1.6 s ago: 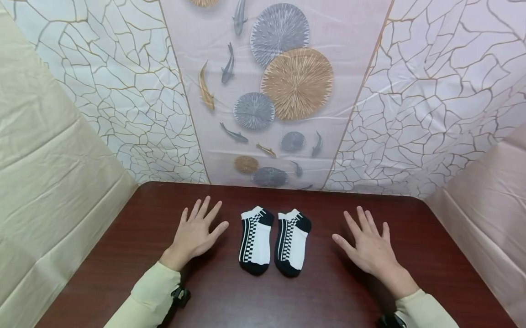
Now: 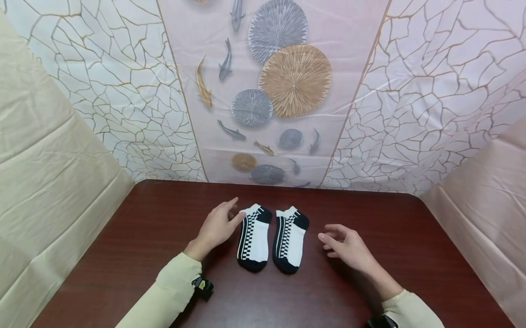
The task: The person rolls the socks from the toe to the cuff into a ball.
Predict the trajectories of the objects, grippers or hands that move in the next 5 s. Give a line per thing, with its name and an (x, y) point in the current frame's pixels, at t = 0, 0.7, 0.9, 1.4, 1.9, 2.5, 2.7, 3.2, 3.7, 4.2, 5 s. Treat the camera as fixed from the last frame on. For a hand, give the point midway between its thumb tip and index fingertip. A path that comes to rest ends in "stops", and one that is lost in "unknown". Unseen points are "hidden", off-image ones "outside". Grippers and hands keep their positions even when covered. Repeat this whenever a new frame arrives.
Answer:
left hand: (247, 204) (268, 207) (271, 207) (276, 206) (279, 204) (283, 208) (284, 209) (286, 212) (287, 214) stops
right hand: (326, 230) (320, 233) (318, 234) (314, 237) (310, 242) (306, 245) stops

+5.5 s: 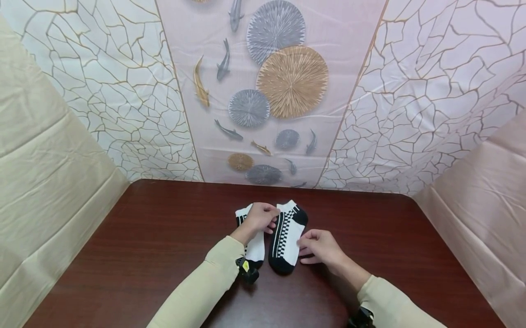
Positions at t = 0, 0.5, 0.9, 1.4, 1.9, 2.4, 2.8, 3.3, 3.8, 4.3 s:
black and white checkered ankle sock: (288, 238) (285, 234) (279, 234) (270, 233) (263, 230) (255, 229) (253, 230) (251, 234) stops
left hand: (285, 210) (280, 206) (274, 202) (266, 200) (259, 198) (253, 198) (251, 200) (248, 205) (246, 209) (246, 211)
right hand: (303, 242) (301, 238) (298, 234) (289, 232) (282, 230) (274, 229) (271, 231) (268, 234) (267, 238) (268, 240)

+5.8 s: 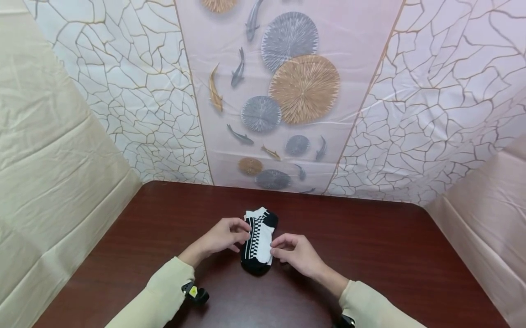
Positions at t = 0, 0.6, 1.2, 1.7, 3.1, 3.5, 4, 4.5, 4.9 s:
left hand: (256, 232) (259, 253) (259, 261) stops
right hand: (275, 248) (272, 255) (269, 262) (268, 266) (267, 263) (267, 260) (266, 258) (266, 261) (265, 263)

